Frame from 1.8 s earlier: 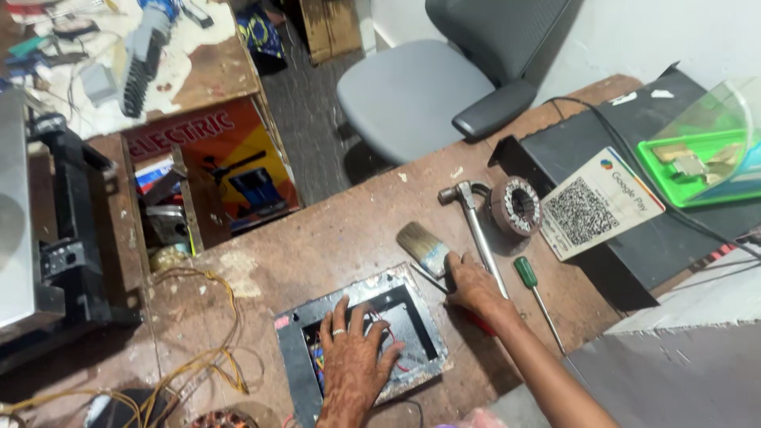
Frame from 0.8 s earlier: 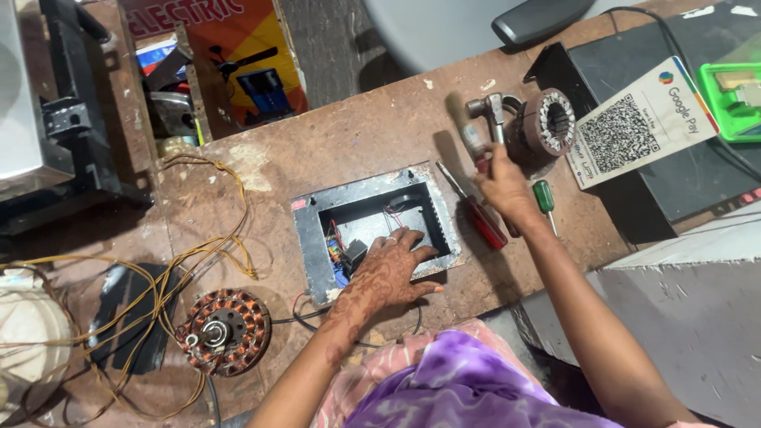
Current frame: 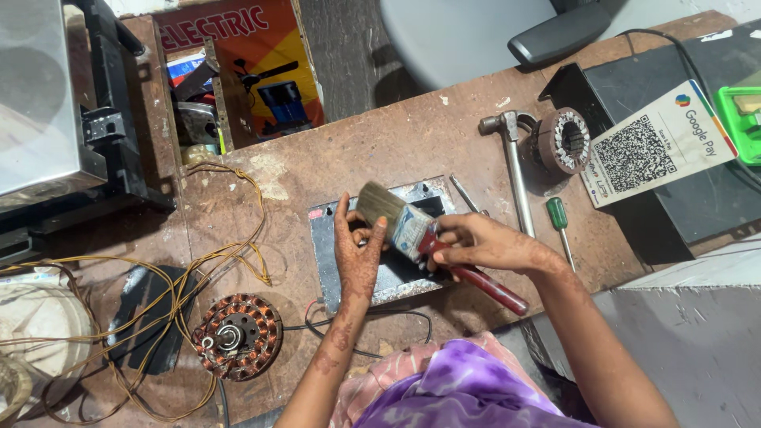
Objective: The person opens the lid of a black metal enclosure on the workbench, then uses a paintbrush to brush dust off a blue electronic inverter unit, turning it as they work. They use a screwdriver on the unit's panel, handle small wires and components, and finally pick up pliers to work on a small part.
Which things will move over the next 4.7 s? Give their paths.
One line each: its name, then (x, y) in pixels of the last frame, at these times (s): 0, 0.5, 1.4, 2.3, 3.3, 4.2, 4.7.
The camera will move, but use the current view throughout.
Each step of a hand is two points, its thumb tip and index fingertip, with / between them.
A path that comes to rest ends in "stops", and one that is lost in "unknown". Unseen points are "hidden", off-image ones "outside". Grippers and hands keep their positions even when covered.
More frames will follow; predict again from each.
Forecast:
blue and black metal inverter box: (385, 246) (391, 244) (408, 246) stops
red-handled paintbrush: (438, 247) (477, 212) (493, 209) (438, 227) (519, 185) (555, 139) (543, 141)
left hand: (384, 223)/(349, 198) (408, 236)/(393, 239) (366, 226)/(347, 200) (352, 233)/(336, 201) (355, 241)/(336, 198) (357, 237)/(353, 194) (355, 238)/(350, 196)
right hand: (437, 257)/(424, 246) (455, 240)/(461, 192) (461, 230)/(462, 203) (426, 254)/(417, 234) (488, 183)/(496, 165) (515, 139)/(534, 130) (504, 139)/(521, 128)

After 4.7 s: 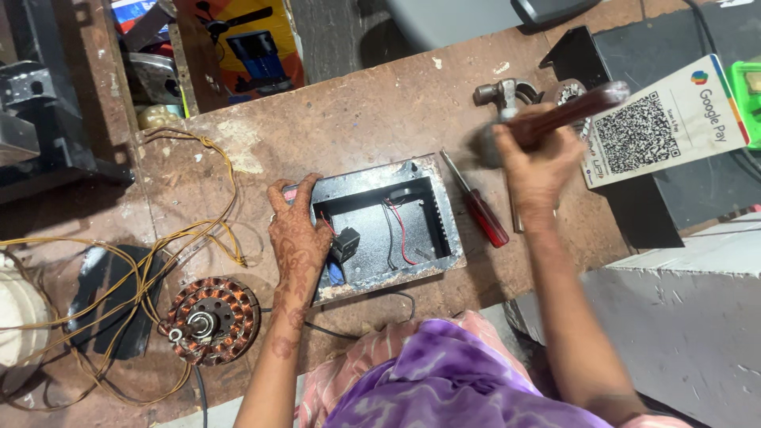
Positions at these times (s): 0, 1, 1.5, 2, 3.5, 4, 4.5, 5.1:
blue and black metal inverter box: (378, 231) (375, 225) (378, 224) (386, 235) (379, 218) (370, 215) (371, 207) (347, 191)
red-handled paintbrush: (537, 127) (548, 142) (586, 179) (519, 226) (403, 276) (429, 224) (475, 247) (413, 302)
left hand: (322, 225)/(316, 177) (379, 242)/(364, 194) (415, 277)/(404, 252) (401, 174)/(374, 203) (294, 162)/(309, 151) (286, 184)/(295, 164) (327, 189)/(311, 190) (299, 151)/(279, 192)
right hand: (493, 122)/(514, 111) (509, 141)/(524, 133) (539, 174)/(562, 168) (479, 237)/(498, 219) (376, 288)/(381, 275) (388, 249)/(398, 231) (426, 267)/(439, 249) (393, 310)/(398, 301)

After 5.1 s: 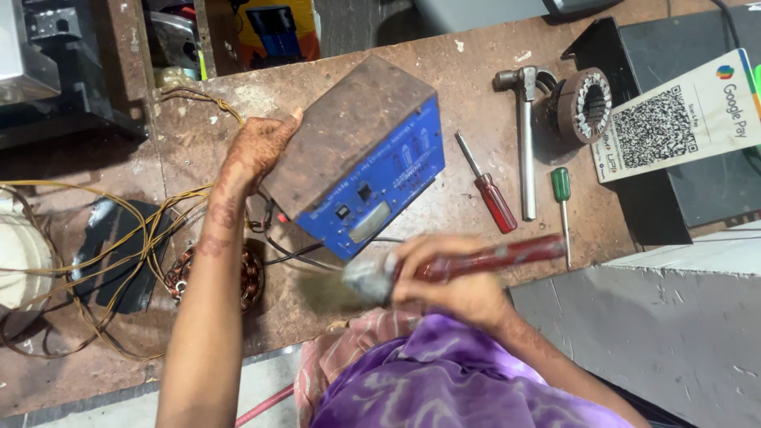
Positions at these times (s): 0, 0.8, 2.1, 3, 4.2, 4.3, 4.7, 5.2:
red-handled paintbrush: (422, 271) (465, 173) (503, 184) (438, 246) (419, 252) (391, 297) (552, 165) (450, 208)
left hand: (308, 107)/(284, 150) (297, 104)/(292, 133) (365, 147)/(339, 91) (356, 128)/(340, 85) (348, 125)/(334, 86) stops
right hand: (400, 278)/(406, 268) (441, 169)/(444, 165) (472, 171)/(478, 163) (417, 254)/(421, 246) (395, 268)/(402, 261) (379, 311)/(381, 303) (520, 152)/(533, 146) (432, 209)/(455, 167)

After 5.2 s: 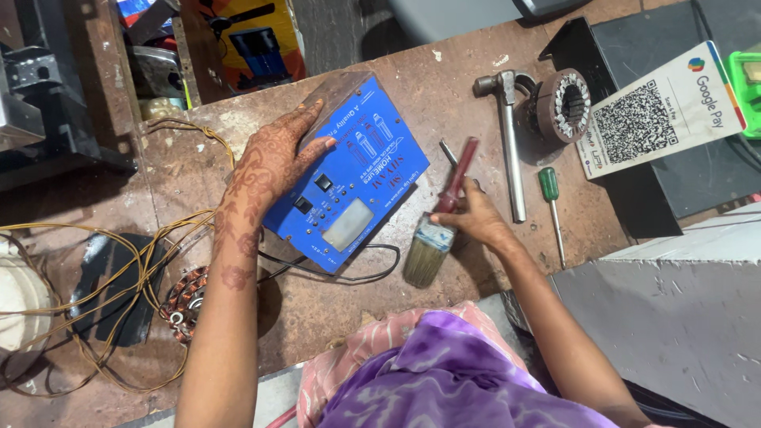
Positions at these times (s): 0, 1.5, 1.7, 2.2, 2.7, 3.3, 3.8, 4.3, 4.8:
red-handled screwdriver: (465, 178) (420, 203) (420, 205) (421, 214) (407, 218) (426, 234) (439, 218) (447, 234) (437, 233)
left hand: (332, 144)/(314, 104) (338, 182)/(313, 99) (339, 182)/(314, 99) (340, 183)/(316, 99) (346, 185)/(323, 96) (348, 193)/(323, 98) (354, 212)/(377, 157) (379, 197)/(376, 194) (361, 196)/(361, 189)
right hand: (424, 217)/(444, 174) (440, 229)/(431, 198) (440, 230)/(431, 197) (439, 237)/(428, 204) (439, 223)/(427, 192) (417, 222)/(411, 220) (435, 205)/(409, 205) (432, 219)/(413, 220) (468, 194)/(429, 202)

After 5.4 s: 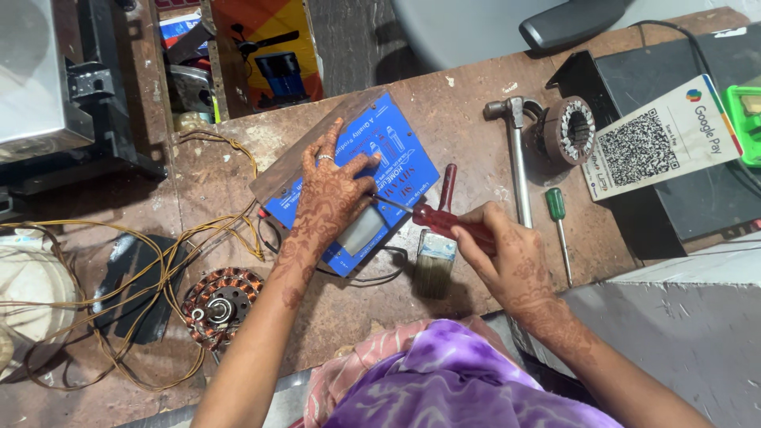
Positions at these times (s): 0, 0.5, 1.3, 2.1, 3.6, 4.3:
red-handled screwdriver: (436, 220) (431, 222) (425, 220) (420, 210) (473, 185) (480, 186)
left hand: (371, 200)/(371, 188) (366, 198)/(364, 187) (368, 197)/(366, 177) (360, 200)/(367, 161) (374, 198)/(389, 159) (337, 187)/(255, 163)
right hand: (458, 231)/(468, 227) (447, 239)/(464, 228) (448, 214)/(459, 231) (459, 220)/(463, 209) (457, 196)/(477, 166) (399, 174)/(426, 149)

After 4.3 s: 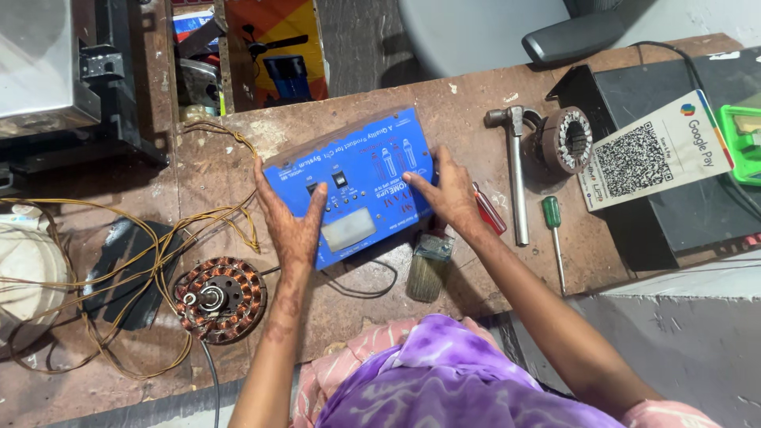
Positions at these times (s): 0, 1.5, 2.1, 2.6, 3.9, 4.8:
blue and black metal inverter box: (351, 187) (361, 193) (367, 190) stops
left hand: (332, 180)/(252, 151) (310, 176)/(290, 158) (309, 185)/(292, 158) (304, 190)/(302, 182) (320, 202)/(320, 185) (311, 230)/(316, 220)
right hand: (394, 171)/(423, 149) (362, 185)/(361, 176) (365, 186)/(367, 178) (363, 187)/(377, 177) (363, 184)/(384, 182) (380, 212)/(387, 205)

